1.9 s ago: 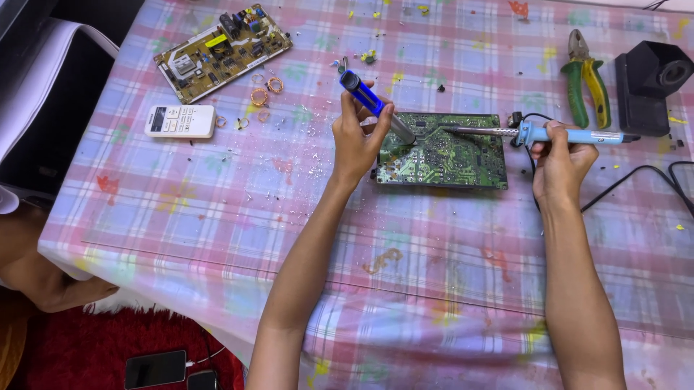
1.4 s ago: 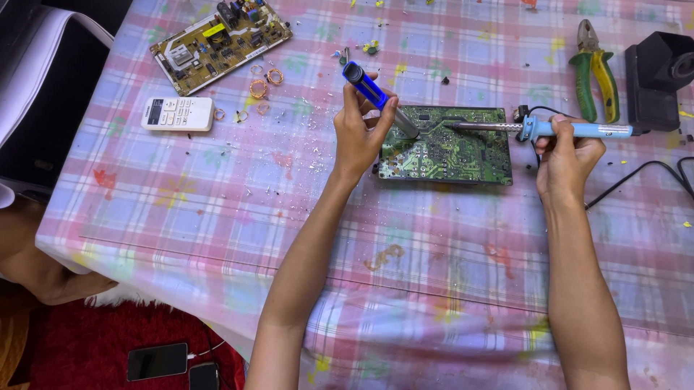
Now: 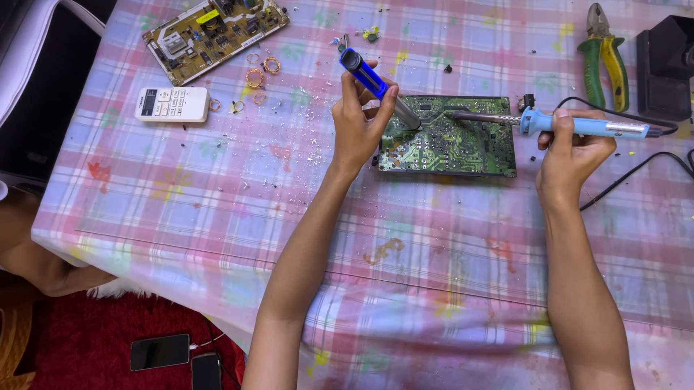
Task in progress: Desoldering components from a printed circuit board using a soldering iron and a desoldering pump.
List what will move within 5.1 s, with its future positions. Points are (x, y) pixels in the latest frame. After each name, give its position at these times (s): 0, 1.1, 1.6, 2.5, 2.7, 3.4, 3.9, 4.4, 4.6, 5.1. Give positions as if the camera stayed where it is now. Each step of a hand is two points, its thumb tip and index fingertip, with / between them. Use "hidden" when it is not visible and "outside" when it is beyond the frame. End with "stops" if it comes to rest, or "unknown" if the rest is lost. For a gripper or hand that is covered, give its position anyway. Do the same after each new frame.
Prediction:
blue and silver desoldering pump: (381, 90) (382, 91) (381, 90) (348, 92) (344, 104) (361, 94) (388, 101) (398, 95) (402, 94) (409, 103)
left hand: (394, 91)/(376, 68) (396, 92)/(376, 67) (397, 92)/(376, 67) (340, 80)/(362, 94) (317, 101)/(353, 112) (361, 95)/(343, 98) (418, 108)/(395, 66) (417, 104)/(410, 86) (422, 105)/(412, 84) (427, 112)/(417, 96)

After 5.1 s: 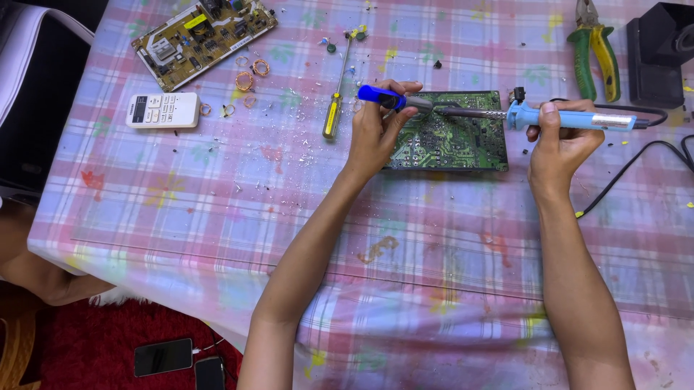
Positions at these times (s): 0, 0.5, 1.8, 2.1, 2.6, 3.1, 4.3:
blue and silver desoldering pump: (396, 101) (403, 105) (326, 86) (327, 86) (322, 88) (307, 89) (294, 87)
light blue soldering iron: (534, 117) (548, 114) (535, 115) (536, 115) (545, 115) (518, 103) (466, 102)
left hand: (413, 109)/(403, 93) (420, 114)/(410, 100) (337, 83)/(326, 72) (341, 81)/(331, 75) (337, 80)/(323, 72) (318, 83)/(307, 76) (303, 80)/(292, 75)
right hand: (547, 103)/(551, 114) (564, 102)/(568, 110) (551, 102)/(552, 113) (552, 103)/(552, 114) (558, 108)/(562, 111) (536, 86)/(536, 98) (476, 88)/(480, 97)

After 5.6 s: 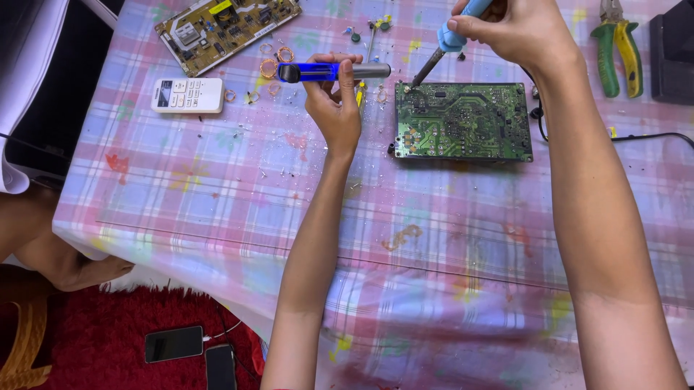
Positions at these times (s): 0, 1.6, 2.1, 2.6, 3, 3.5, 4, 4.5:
blue and silver desoldering pump: (334, 71) (348, 68) (330, 87) (338, 62) (384, 71) (386, 72) (383, 66) (373, 54)
light blue soldering iron: (459, 26) (478, 37) (452, 23) (471, 53) (487, 78) (507, 99) (553, 84) (562, 83)
left hand: (347, 65)/(335, 57) (357, 62)/(345, 49) (299, 69)/(335, 95) (347, 66)/(326, 61) (403, 83)/(386, 60) (399, 78)/(387, 56) (391, 70)/(379, 48) (376, 56)/(368, 35)
right hand: (453, 24)/(457, 19) (480, 26)/(488, 24) (446, 21)/(465, 23) unknown

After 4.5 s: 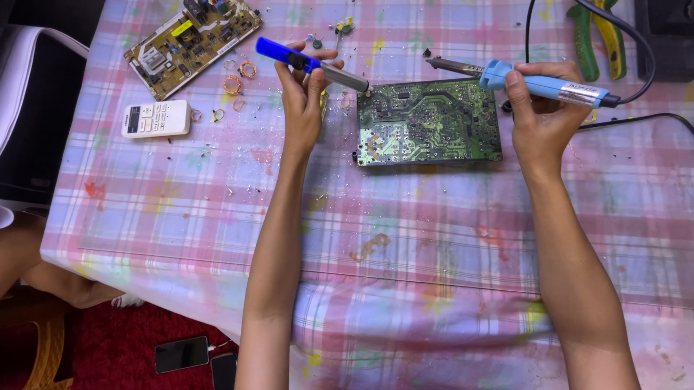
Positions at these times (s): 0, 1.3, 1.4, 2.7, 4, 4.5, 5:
blue and silver desoldering pump: (313, 66) (346, 63) (324, 83) (290, 81) stops
light blue soldering iron: (510, 79) (507, 83) (497, 85) (454, 104) (450, 100) (445, 106) (440, 108)
left hand: (316, 68)/(305, 47) (358, 67)/(350, 54) (334, 82)/(323, 66) (301, 79)/(281, 68) stops
right hand: (511, 69)/(524, 71) (508, 72)/(518, 75) (498, 76)/(509, 77) (452, 100)/(460, 96) (451, 97)/(458, 93) (443, 103)/(450, 100) (439, 107)/(446, 102)

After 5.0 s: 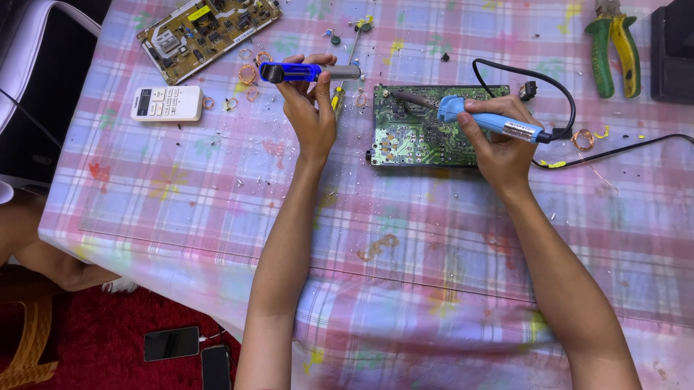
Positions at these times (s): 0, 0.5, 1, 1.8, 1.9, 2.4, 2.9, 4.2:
blue and silver desoldering pump: (311, 73) (310, 72) (311, 73) (314, 72) (314, 73) (313, 72) (313, 74) (358, 93)
light blue soldering iron: (462, 113) (458, 113) (466, 111) (513, 108) (507, 111) (507, 109) (509, 109) (524, 103)
left hand: (323, 71)/(304, 60) (322, 71)/(303, 60) (323, 72)/(304, 59) (326, 72)/(307, 61) (326, 72)/(307, 60) (326, 72)/(306, 60) (326, 71)/(307, 60) (375, 96)/(356, 78)
right hand: (462, 111)/(469, 107) (457, 112)/(465, 109) (465, 109)/(471, 106) (523, 92)/(527, 100) (516, 95)/(519, 102) (517, 94)/(520, 101) (520, 92)/(525, 101) (532, 86)/(536, 93)

